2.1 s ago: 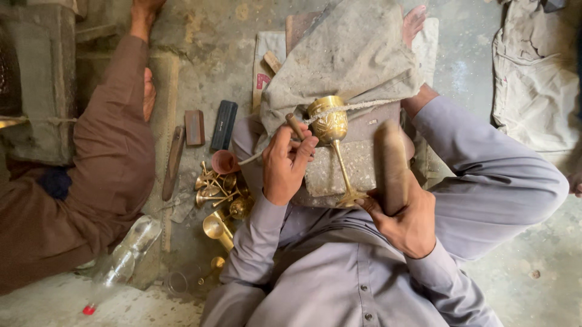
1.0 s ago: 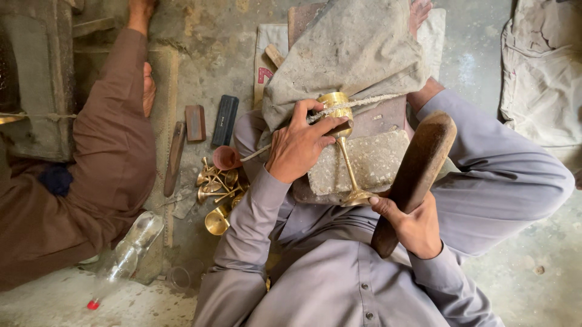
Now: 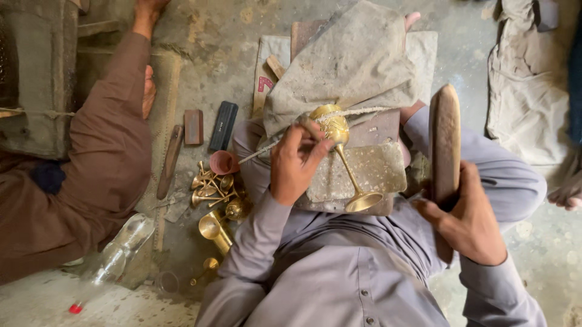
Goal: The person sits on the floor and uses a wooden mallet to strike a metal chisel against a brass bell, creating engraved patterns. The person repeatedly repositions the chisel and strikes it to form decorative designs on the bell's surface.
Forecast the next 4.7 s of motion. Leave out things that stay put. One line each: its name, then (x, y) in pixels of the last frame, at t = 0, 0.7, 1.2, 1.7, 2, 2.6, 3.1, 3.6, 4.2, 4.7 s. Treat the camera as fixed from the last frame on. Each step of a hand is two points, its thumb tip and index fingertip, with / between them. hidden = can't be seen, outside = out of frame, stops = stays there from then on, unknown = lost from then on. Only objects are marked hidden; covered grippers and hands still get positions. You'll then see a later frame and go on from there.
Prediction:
wooden mallet: (445, 173) (458, 121) (451, 100) (445, 107) (455, 117) (449, 126) (449, 130) (476, 150) (405, 184) (395, 193)
metal chisel: (309, 132) (322, 134) (323, 116) (330, 122) (332, 128) hidden hidden (347, 128) (343, 199) (336, 169)
left hand: (328, 141)/(319, 130) (340, 128)/(328, 124) (338, 128)/(324, 112) (341, 134)/(332, 125) (343, 139)/(333, 128) (336, 135)/(326, 129) (339, 131)/(330, 126) (349, 139)/(343, 121) (351, 213)/(345, 200) (349, 215)/(354, 196)
right hand: (418, 198)/(443, 161) (435, 121)/(450, 93) (461, 121)/(459, 81) (448, 113)/(443, 82) (446, 124)/(450, 101) (432, 119)/(438, 91) (438, 126)/(442, 104) (472, 151)/(471, 130) (377, 200)/(403, 177) (371, 210)/(373, 192)

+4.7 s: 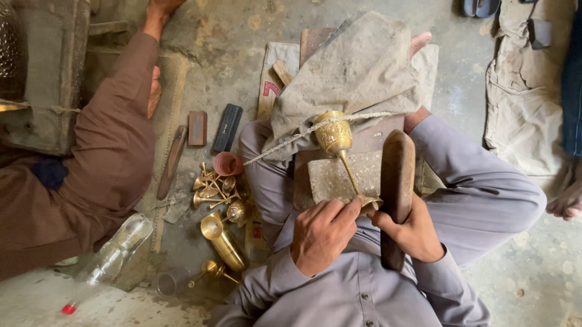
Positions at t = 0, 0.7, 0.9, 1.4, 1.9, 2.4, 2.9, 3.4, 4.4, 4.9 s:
wooden mallet: (397, 198) (485, 145) (454, 124) (472, 131) (448, 119) (469, 145) (465, 134) (462, 131) (387, 189) (428, 191)
metal chisel: (340, 173) (330, 127) (331, 125) (330, 123) (339, 127) (340, 129) (342, 130) (343, 132) (342, 223) (325, 189)
left hand: (352, 218)/(358, 199) (346, 136)/(335, 127) (347, 136)/(336, 132) (345, 133)/(334, 121) (351, 141)/(338, 134) (349, 147)/(339, 140) (346, 142)/(332, 142) (354, 143)/(343, 137) (348, 218)/(347, 208) (344, 192)/(337, 177)
right hand: (373, 215)/(375, 196) (464, 156)/(476, 108) (441, 134)/(463, 83) (464, 126)/(459, 93) (436, 120)/(437, 87) (446, 145)/(445, 112) (432, 115)/(426, 90) (446, 141)/(449, 105) (369, 213)/(395, 194) (398, 215)/(427, 184)

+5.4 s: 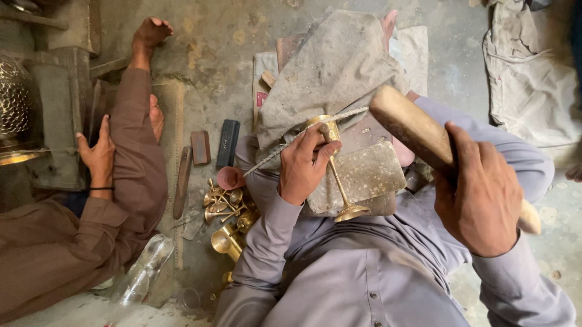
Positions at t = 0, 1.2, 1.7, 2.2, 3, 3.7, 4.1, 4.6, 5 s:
wooden mallet: (452, 157) (455, 129) (456, 126) (459, 145) (441, 132) (438, 131) (458, 141) (403, 150) (393, 175)
metal chisel: (325, 133) (326, 125) (330, 134) hidden hidden (338, 132) (307, 140) (307, 165) (308, 187)
left hand: (338, 143)/(324, 128) (335, 138)/(325, 116) (337, 141)/(327, 125) (339, 148)/(331, 130) (332, 146)/(321, 139) (340, 144)/(333, 127) (322, 147)/(310, 139) (321, 151)/(313, 141) (317, 192)/(311, 184)
right hand: (436, 173)/(452, 123) (443, 140)/(441, 106) (435, 125)/(429, 103) (433, 133)/(433, 117) (403, 118)/(407, 99) (437, 139)/(441, 105) (457, 136)/(454, 121) (398, 138)/(385, 109) (373, 204)/(397, 160)

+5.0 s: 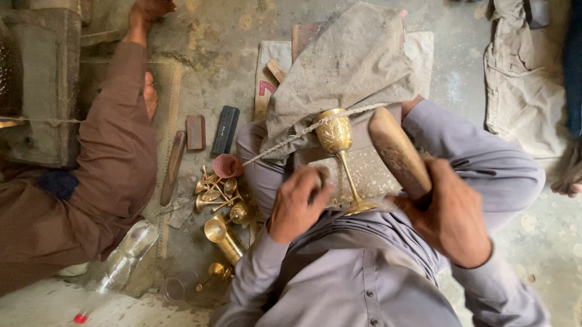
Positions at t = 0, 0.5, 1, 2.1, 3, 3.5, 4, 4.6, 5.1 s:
wooden mallet: (414, 174) (393, 192) (422, 184) (451, 119) (470, 145) (461, 143) (465, 144) (445, 158) (432, 175)
metal chisel: (320, 180) (316, 171) (312, 161) (340, 128) hidden hidden hidden (319, 144) (305, 151)
left hand: (329, 186)/(324, 177) (347, 216)/(354, 201) (331, 166)/(323, 152) (351, 138)/(342, 129) (342, 139)/(336, 124) (343, 138)/(335, 124) (354, 141)/(348, 123) (338, 147)/(328, 131) (326, 147)/(319, 146)
right hand: (391, 202)/(419, 160) (368, 199)/(390, 175) (393, 215)/(412, 167) (448, 124)/(447, 101) (466, 144)/(460, 119) (441, 138)/(446, 113) (462, 148)/(464, 116) (444, 153)/(450, 118) (421, 183)/(426, 154)

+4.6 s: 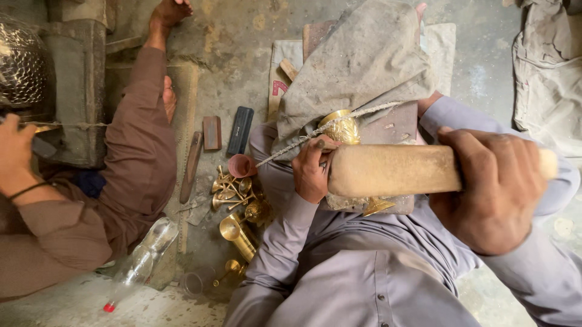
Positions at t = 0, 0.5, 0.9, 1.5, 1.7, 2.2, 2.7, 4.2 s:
wooden mallet: (446, 168) (434, 184) (386, 187) (407, 197) (440, 189) (478, 139) (484, 149) (490, 161)
metal chisel: (322, 150) (307, 157) (340, 207) (338, 202) (313, 145) (356, 121) hidden hidden
left hand: (342, 153)/(330, 137) (328, 154)/(322, 152) (345, 218)/(338, 203) (345, 212)/(341, 199) (331, 150)/(324, 138) (362, 139)/(354, 114) (367, 149)/(363, 135) (365, 142)/(357, 128)
right hand: (445, 162)/(450, 127) (424, 192)/(428, 162) (368, 208)/(393, 188) (377, 220)/(396, 192) (405, 211)/(434, 176) (471, 159)/(494, 118) (467, 146)/(461, 118) (470, 151)/(470, 130)

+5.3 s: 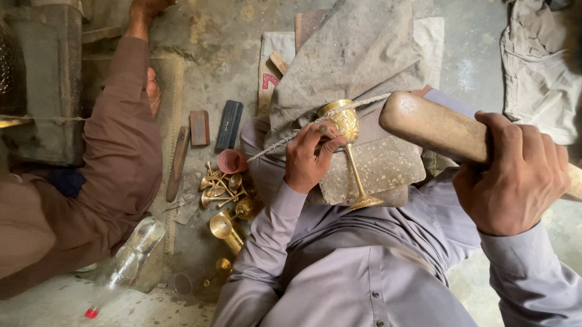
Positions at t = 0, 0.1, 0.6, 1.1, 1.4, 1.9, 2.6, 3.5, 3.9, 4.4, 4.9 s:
wooden mallet: (482, 145) (479, 145) (434, 141) (444, 136) (446, 132) (447, 130) (462, 143) (454, 134) (455, 180) hidden hidden
metal chisel: (326, 133) (322, 133) hidden hidden hidden hidden hidden (345, 138) (334, 141) (302, 121) (301, 25)
white rope: (327, 114) (327, 114) (327, 114) (327, 114) (327, 114) (327, 114) (327, 114) (327, 114) (327, 114) (317, 118) (320, 39)
left hand: (343, 138)/(334, 133) (342, 138)/(335, 134) (336, 147)/(331, 135) (344, 144)/(337, 129) (343, 136)/(338, 123) (348, 141)/(343, 127) (353, 148)/(352, 137) (348, 139)/(347, 127) (334, 143)/(342, 138) (306, 134)/(297, 126) (308, 41)/(300, 39)
right hand: (486, 165)/(487, 131) (480, 156)/(483, 125) (422, 137)/(416, 108) (436, 122)/(436, 106) (446, 139)/(442, 108) (452, 123)/(446, 112) (456, 128)/(457, 121) (447, 138)/(462, 107) (446, 187)/(449, 164) (358, 230)/(395, 191) (355, 199)/(372, 163)

